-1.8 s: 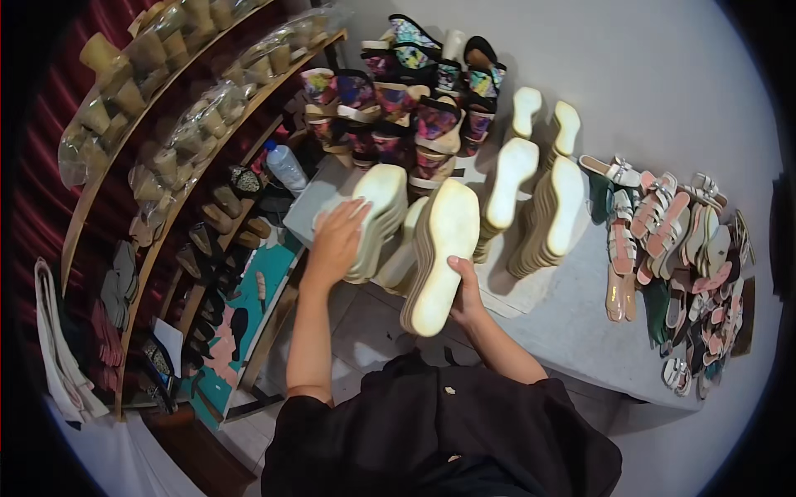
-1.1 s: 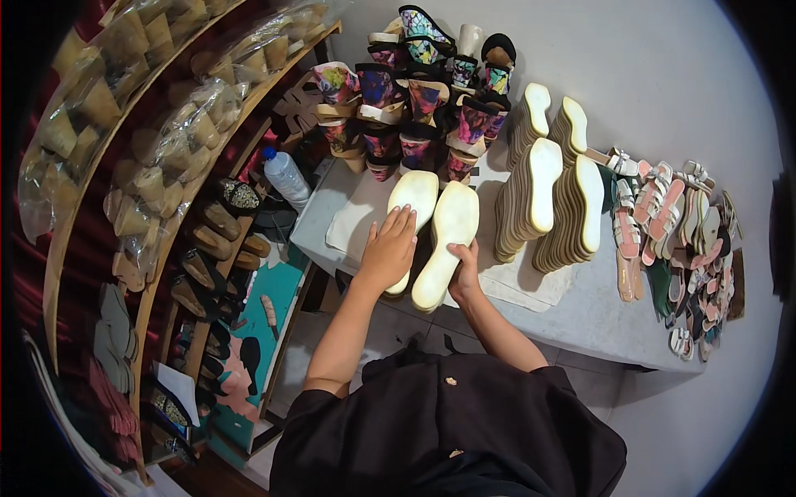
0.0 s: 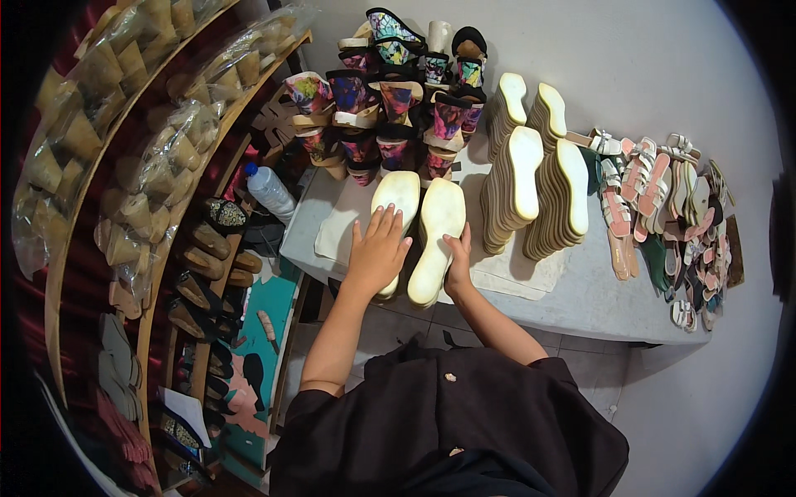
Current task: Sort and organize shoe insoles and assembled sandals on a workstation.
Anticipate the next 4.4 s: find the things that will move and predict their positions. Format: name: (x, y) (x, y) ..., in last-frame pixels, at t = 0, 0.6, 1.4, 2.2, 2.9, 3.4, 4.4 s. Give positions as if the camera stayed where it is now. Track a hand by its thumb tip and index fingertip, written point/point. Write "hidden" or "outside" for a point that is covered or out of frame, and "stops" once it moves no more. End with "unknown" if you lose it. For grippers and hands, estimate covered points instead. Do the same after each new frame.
beige sole: (699, 200) (699, 200) (702, 197) (691, 203) (583, 249) (582, 248) hidden
cream sole: hidden hidden hidden (708, 194) (701, 195) (667, 213) (591, 246)
left hand: (407, 243)/(398, 215) (532, 268)/(528, 218) (639, 260)/(643, 245) (640, 245)/(640, 233) (584, 273)/(576, 248) (580, 265)/(572, 244) (577, 259)/(567, 241)
right hand: (446, 238)/(461, 223) (523, 289)/(513, 266) (685, 224)/(688, 221) (673, 229)/(683, 219) (679, 205)/(690, 203) (649, 252)/(658, 241) (582, 290)/(591, 270)

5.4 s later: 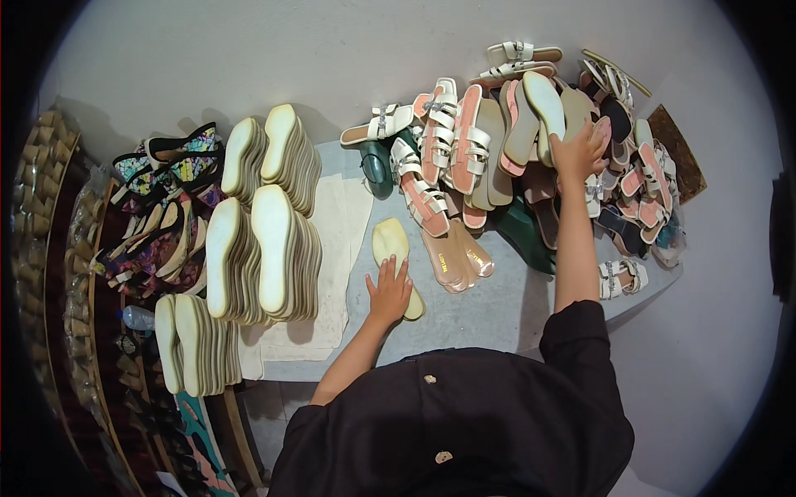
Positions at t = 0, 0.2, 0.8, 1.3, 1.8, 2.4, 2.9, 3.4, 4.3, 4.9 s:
cream sole: (397, 266) (397, 266) (397, 266) (397, 266) (397, 266) (394, 271) (383, 308) stops
small bunch of beige soles: (577, 118) (577, 124) (558, 119) (470, 214) (453, 281) (455, 279) (428, 290) (430, 294) stops
small bunch of cream soles: hidden hidden hidden (546, 118) (546, 118) (546, 118) (546, 118) (546, 118) (548, 102) (536, 110)
right hand: (561, 138)/(588, 123) (563, 149)/(583, 138) (553, 149)/(570, 130) (478, 268)/(492, 241) (465, 324)/(467, 300) (465, 325)/(474, 301) (438, 327)/(447, 303) (435, 330)/(443, 307) (547, 127)/(568, 118) (524, 131)/(549, 118)

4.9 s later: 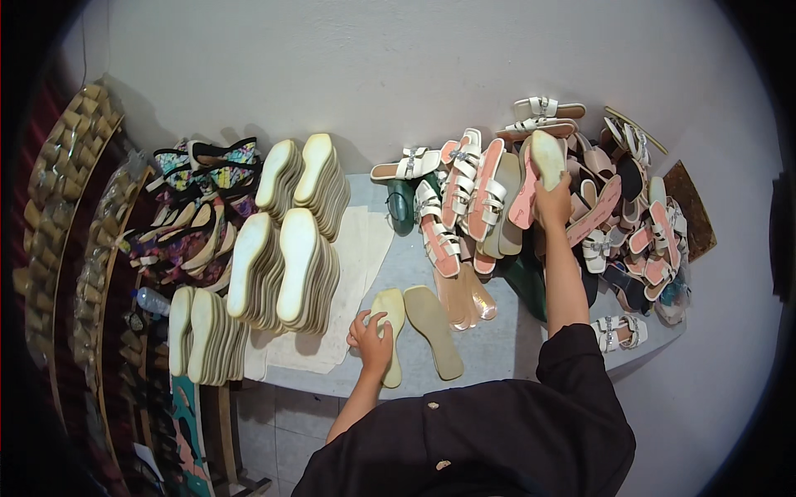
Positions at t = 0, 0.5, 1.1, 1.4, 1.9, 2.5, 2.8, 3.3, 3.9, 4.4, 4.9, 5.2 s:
small bunch of cream soles: (549, 165) (442, 307) (434, 337) (432, 336) (434, 342) stops
tan sole with pink underside: hidden (530, 182) (530, 182) (530, 182) (530, 182) (532, 178) (528, 192) (451, 293) (467, 300) (400, 332) (385, 350) (385, 350)
gray-brown sole: hidden hidden hidden hidden hidden hidden (522, 191) (385, 302) (355, 336) (352, 347) (369, 354) (416, 339)
left hand: (389, 327)/(385, 318) (391, 351)/(379, 330) (395, 353)/(387, 334) (394, 352)/(386, 334) (394, 354)/(385, 335) (400, 341)/(393, 326) (419, 326)/(411, 309) (404, 323)/(405, 307) (368, 353)/(367, 341) (376, 374)/(351, 359) (386, 374)/(366, 358) (407, 354)/(402, 338)
right hand: (537, 184)/(563, 172) (448, 328)/(461, 302) (439, 351)/(448, 330) (438, 351)/(446, 331) (441, 328)/(460, 303) (503, 213)/(539, 200) (524, 242)/(518, 225) (469, 323)/(453, 320) (472, 345)/(467, 334) (426, 366)/(427, 352) (409, 378)/(417, 346) (414, 390)/(433, 332)

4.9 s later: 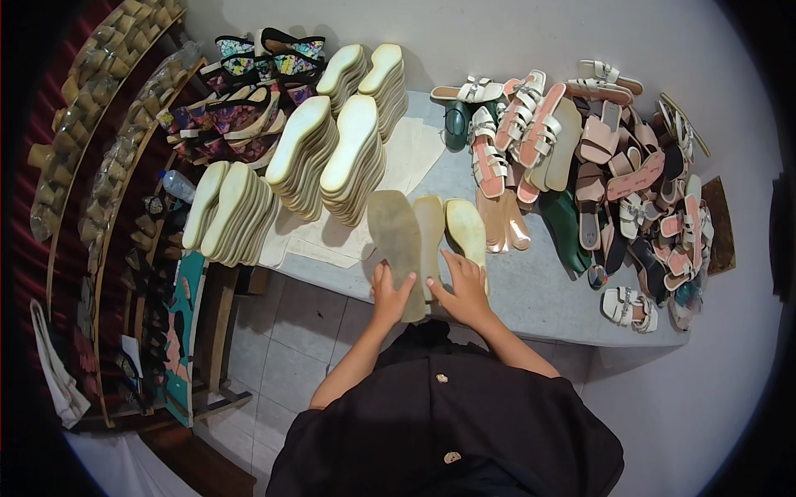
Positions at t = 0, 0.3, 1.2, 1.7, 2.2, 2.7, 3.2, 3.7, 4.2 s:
tan sole with pink underside: (429, 241) (429, 241) (421, 239) (418, 246) (414, 242) (414, 236) (424, 240) (167, 209) (188, 198)
gray-brown sole: (399, 253) (451, 246) (468, 247) (464, 248) (463, 257) (470, 245) (480, 254) (351, 216) (241, 202)
left hand: (412, 278)/(394, 259) (439, 261)/(435, 247) (427, 269)/(403, 242) (420, 256)/(401, 248) (415, 267)/(402, 252) (412, 262)/(396, 246) (417, 267)/(408, 255) (207, 243)/(196, 229) (195, 213)/(199, 203)
right hand: (434, 286)/(450, 255) (439, 296)/(470, 241) (457, 277)/(483, 248) (460, 262)/(482, 254) (472, 283)/(495, 257) (474, 277)/(495, 255) (462, 273)/(484, 255) (317, 254)/(327, 232) (220, 206)/(251, 185)

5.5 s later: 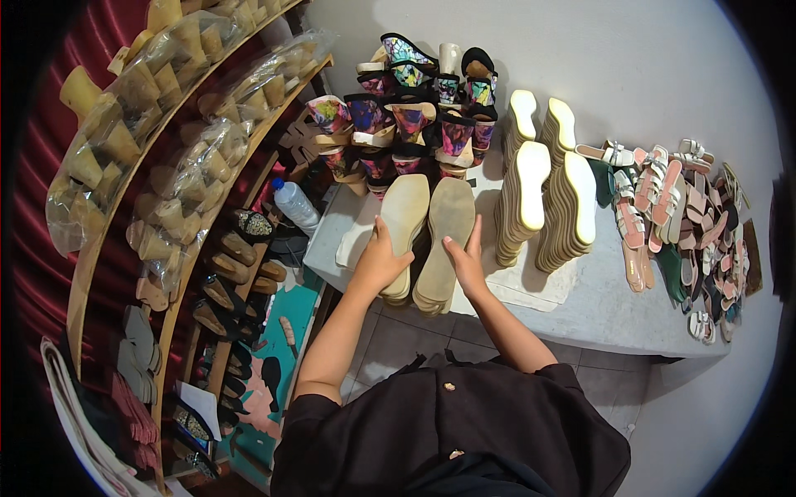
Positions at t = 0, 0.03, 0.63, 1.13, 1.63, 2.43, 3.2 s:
gray-brown sole: (446, 240) (447, 240) (446, 240) (446, 240) (446, 240) (450, 243) (459, 251)
left hand: (410, 256)/(373, 218) (411, 256)/(374, 219) (427, 255)/(400, 217) (351, 298)/(346, 267) (351, 293)/(368, 276) (365, 242)/(393, 244) (397, 251)/(416, 255)
right hand: (448, 240)/(473, 213) (448, 239)/(475, 213) (470, 248)/(484, 217) (463, 275)/(474, 252) (476, 283)/(476, 276) (485, 249)/(481, 258) unknown

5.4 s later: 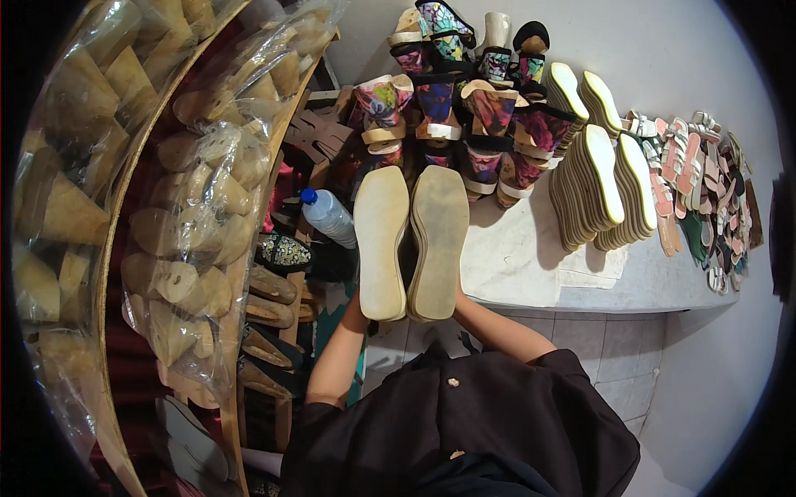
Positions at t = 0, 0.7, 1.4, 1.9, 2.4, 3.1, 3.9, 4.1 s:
left hand: (380, 255)/(396, 254) (374, 235)/(389, 233) (340, 237)/(362, 228) (313, 284)/(298, 247) (614, 321)/(617, 295) (696, 255)/(702, 243) (692, 250)/(693, 241) (692, 250)/(693, 243)
right hand: (448, 251)/(429, 251) (455, 245)/(437, 250) (469, 250)/(458, 252) (544, 307)/(549, 284) (656, 352)/(666, 333) (693, 290)/(697, 274) (685, 203)/(685, 201) (682, 201)/(676, 200)

